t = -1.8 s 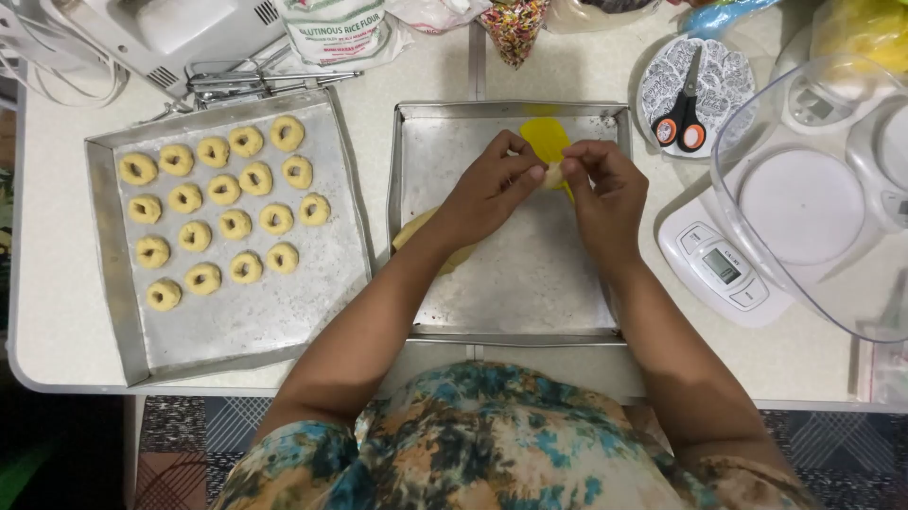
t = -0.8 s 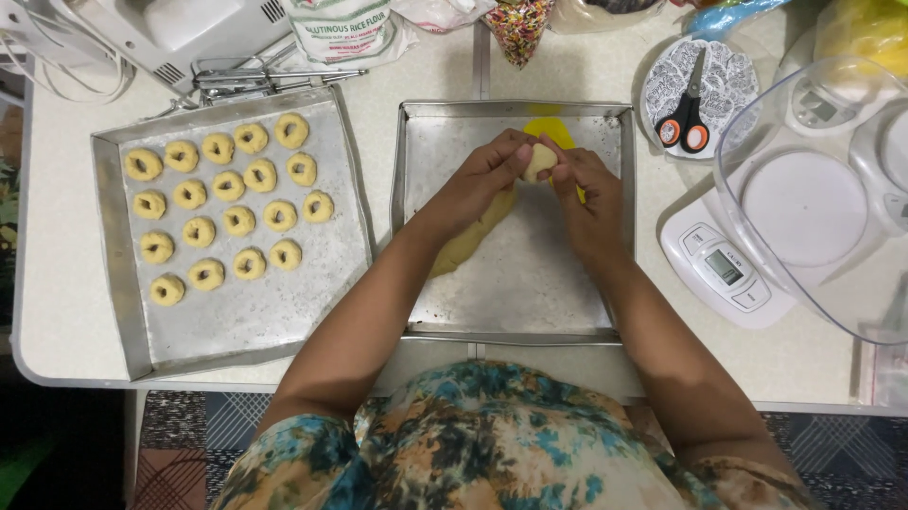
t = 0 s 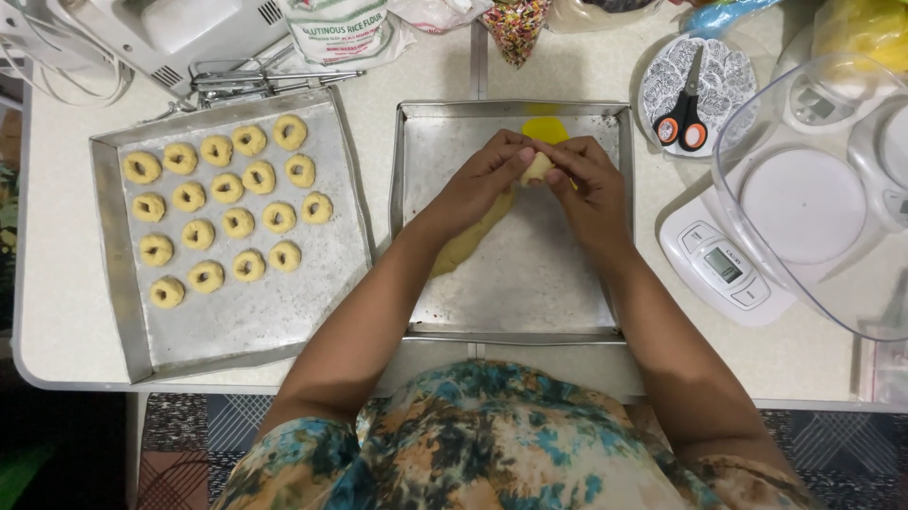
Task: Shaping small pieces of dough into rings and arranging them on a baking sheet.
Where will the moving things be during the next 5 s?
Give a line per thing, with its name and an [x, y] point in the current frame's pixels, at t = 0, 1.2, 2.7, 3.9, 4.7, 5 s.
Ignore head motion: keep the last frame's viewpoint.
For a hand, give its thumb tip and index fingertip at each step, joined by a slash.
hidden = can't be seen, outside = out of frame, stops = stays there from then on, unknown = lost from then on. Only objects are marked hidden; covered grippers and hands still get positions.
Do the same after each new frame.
left hand: [532, 145]/[549, 166] [529, 148]/[537, 173] [543, 160]/[544, 181] [528, 149]/[547, 168] [525, 145]/[546, 166] [538, 160]/[542, 187]
right hand: [548, 166]/[539, 136] [547, 162]/[536, 176] [561, 162]/[545, 151] [550, 167]/[541, 150] [552, 168]/[536, 154] [561, 167]/[543, 156]

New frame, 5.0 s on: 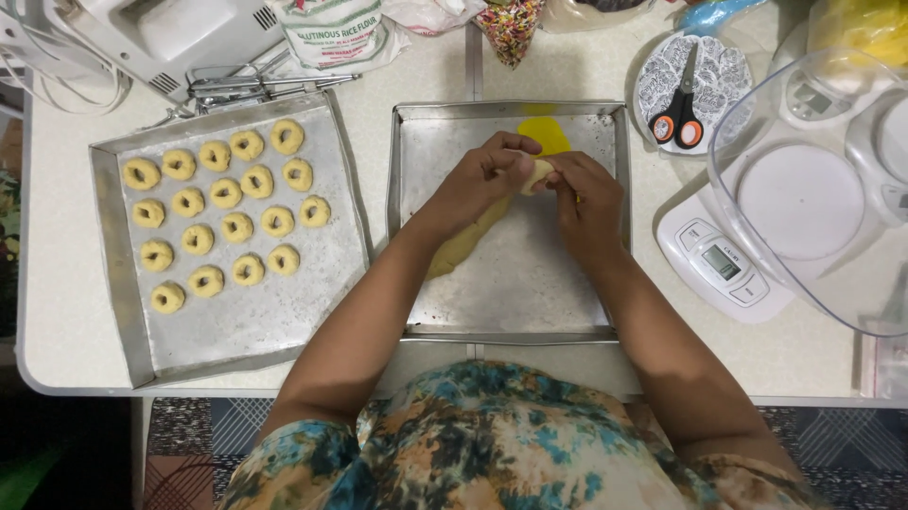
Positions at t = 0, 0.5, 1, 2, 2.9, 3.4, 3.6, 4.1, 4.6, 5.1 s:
small dough ring: [536, 174] [533, 164] [535, 174] [539, 171] [537, 165] [538, 169] [536, 169] [550, 155] stops
left hand: [532, 160]/[537, 187] [532, 162]/[543, 181] [535, 162]/[549, 185] [533, 164]/[544, 180] [540, 168]/[525, 161] [537, 164]/[536, 158] [544, 177]/[537, 160] [537, 159]/[532, 168] [543, 177]/[539, 165] [538, 167]/[544, 162]
right hand: [556, 167]/[538, 156] [549, 161]/[535, 152] [545, 168]/[528, 147] [554, 162]/[548, 150] [548, 155]/[542, 150] [540, 160]/[538, 149] [547, 161]/[544, 150] [542, 161]/[552, 146] [547, 158]/[541, 143] [562, 149]/[548, 142]

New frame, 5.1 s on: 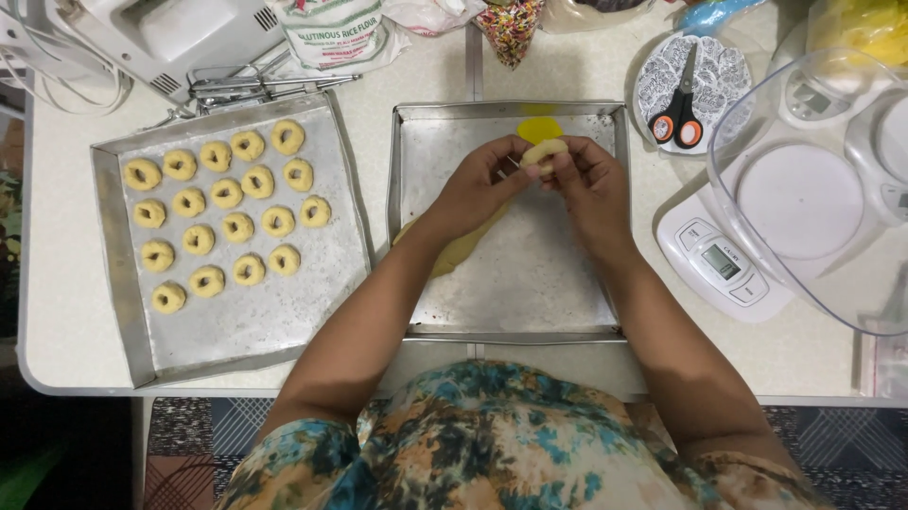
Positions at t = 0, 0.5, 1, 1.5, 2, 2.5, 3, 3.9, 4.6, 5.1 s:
small dough ring: [543, 156] [539, 155] [537, 155] [534, 153] [538, 155] [537, 161] [532, 153] [322, 246] stops
yellow plastic spatula: [541, 130] [541, 130] [541, 130] [541, 130] [541, 130] [541, 130] [541, 130] [541, 130] [536, 172] [526, 176]
large dough log: [463, 244] [463, 244] [463, 244] [463, 244] [463, 244] [463, 244] [463, 244] [463, 244] [451, 225] [451, 218]
left hand: [537, 167]/[543, 162] [535, 157]/[543, 157] [534, 158]/[539, 155] [544, 166]/[546, 162] [540, 156]/[552, 173] [532, 161]/[532, 178] [533, 154]/[524, 138] [329, 270]/[312, 230] [505, 213]/[488, 176] [503, 204]/[490, 184]
right hand: [561, 148]/[548, 142] [555, 150]/[541, 142] [551, 152]/[539, 146] [547, 157]/[539, 150] [553, 151]/[543, 152] [548, 156]/[541, 156] [545, 163]/[556, 140] [563, 155]/[580, 124] [549, 179]/[555, 140] [540, 183]/[533, 149]

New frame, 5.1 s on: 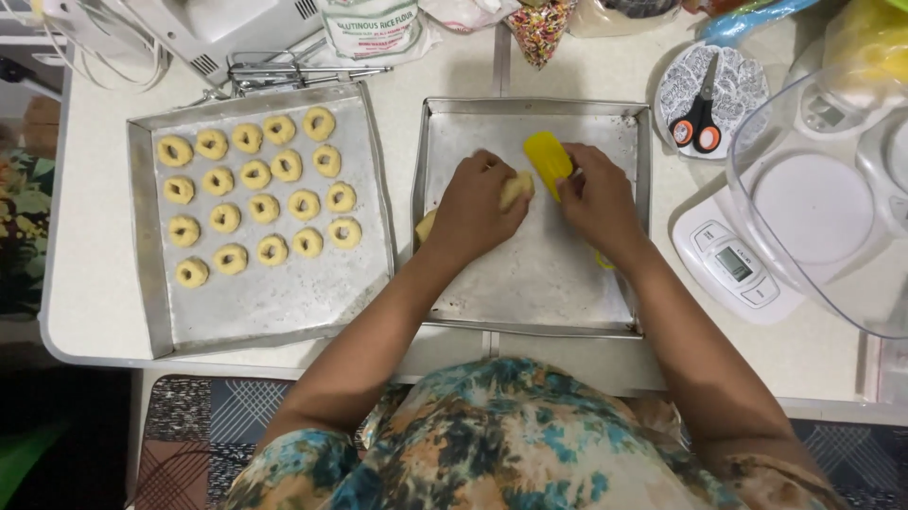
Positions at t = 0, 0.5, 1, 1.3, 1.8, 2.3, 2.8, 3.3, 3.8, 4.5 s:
yellow plastic spatula: [553, 169] [527, 178] [507, 159] [494, 150] [531, 193] [581, 174] [599, 182] stops
large dough log: [477, 207] [473, 208] [471, 208] [469, 206] [470, 209] [471, 211] [487, 224] stops
cut chunk of dough: hidden hidden hidden hidden [543, 176] [543, 176] [690, 129] [820, 200] stops
left hand: [526, 197]/[513, 178] [521, 196]/[511, 181] [517, 195]/[512, 184] [519, 198]/[511, 187] [519, 195]/[508, 186] [525, 185]/[525, 165] [520, 142]/[526, 136] [522, 142]/[527, 149] [525, 140]/[527, 143] [522, 146]/[527, 153]
right hand: [562, 179]/[557, 146] [547, 191]/[541, 190] [530, 181]/[524, 184] [520, 172]/[512, 170] [549, 215]/[542, 206] [576, 182]/[575, 145] [690, 134]/[694, 130] [839, 173]/[869, 173] [569, 173]/[567, 171] [566, 177]/[563, 174]

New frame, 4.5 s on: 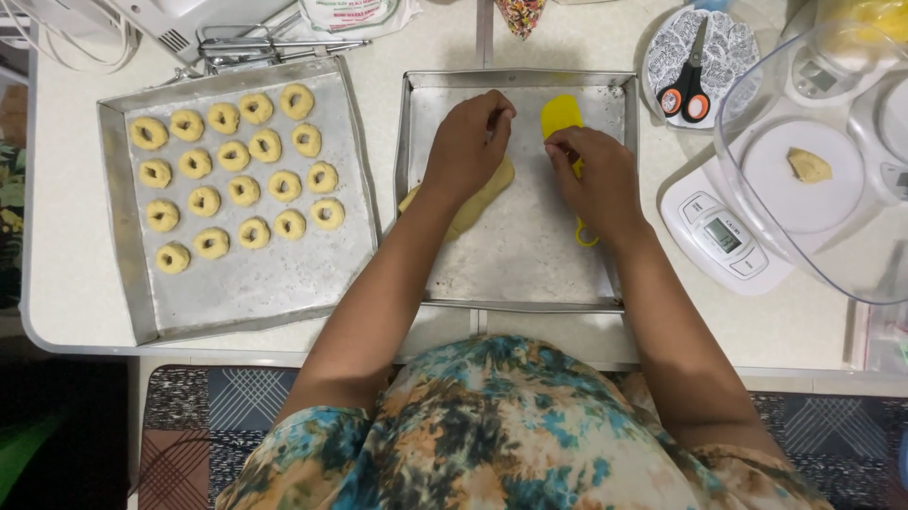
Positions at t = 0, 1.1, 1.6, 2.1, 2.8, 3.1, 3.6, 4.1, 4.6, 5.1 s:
yellow plastic spatula: [565, 127] [556, 148] [534, 153] [510, 159] [498, 141] [514, 168] [566, 144] [567, 158] stops
large dough log: [471, 200] [471, 192] [457, 190] stops
small sliver of dough: hidden hidden hidden hidden hidden hidden [534, 189] [591, 173] [837, 154] hidden
left hand: [505, 117]/[510, 124] [490, 212]/[506, 153] [503, 187]/[497, 153] [505, 182]/[492, 158] stops
right hand: [550, 148]/[547, 145] [551, 166]/[568, 118] [542, 166]/[547, 138] [530, 176]/[523, 156] [518, 164]/[504, 146] [533, 186]/[521, 172] [571, 144]/[594, 103] [589, 175]/[588, 164] [838, 157]/[850, 142] [787, 174]/[824, 144]

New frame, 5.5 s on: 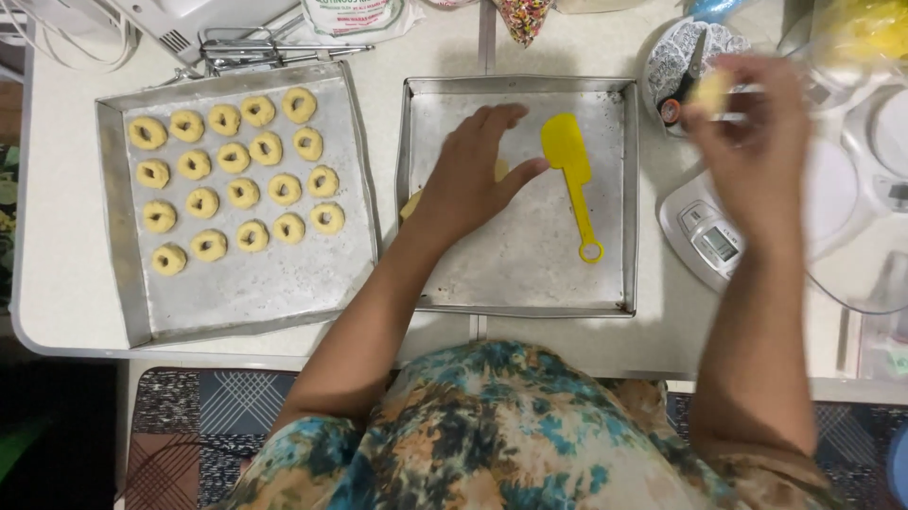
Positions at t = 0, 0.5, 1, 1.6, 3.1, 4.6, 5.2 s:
cut chunk of dough: [709, 92] [543, 141] [689, 104] [814, 173] [809, 181] [813, 183] [805, 124]
left hand: [546, 164]/[526, 113] [538, 157]/[539, 136] [542, 154]/[539, 120] [534, 151]/[540, 139] [529, 140]/[532, 132] [526, 156]/[539, 147] [544, 162]/[542, 136]
right hand: [685, 109]/[717, 70] [544, 148]/[557, 127] [672, 116]/[703, 96] [792, 171]/[826, 168] [552, 153]/[554, 153] [827, 183]/[841, 148] [788, 127]/[824, 98]

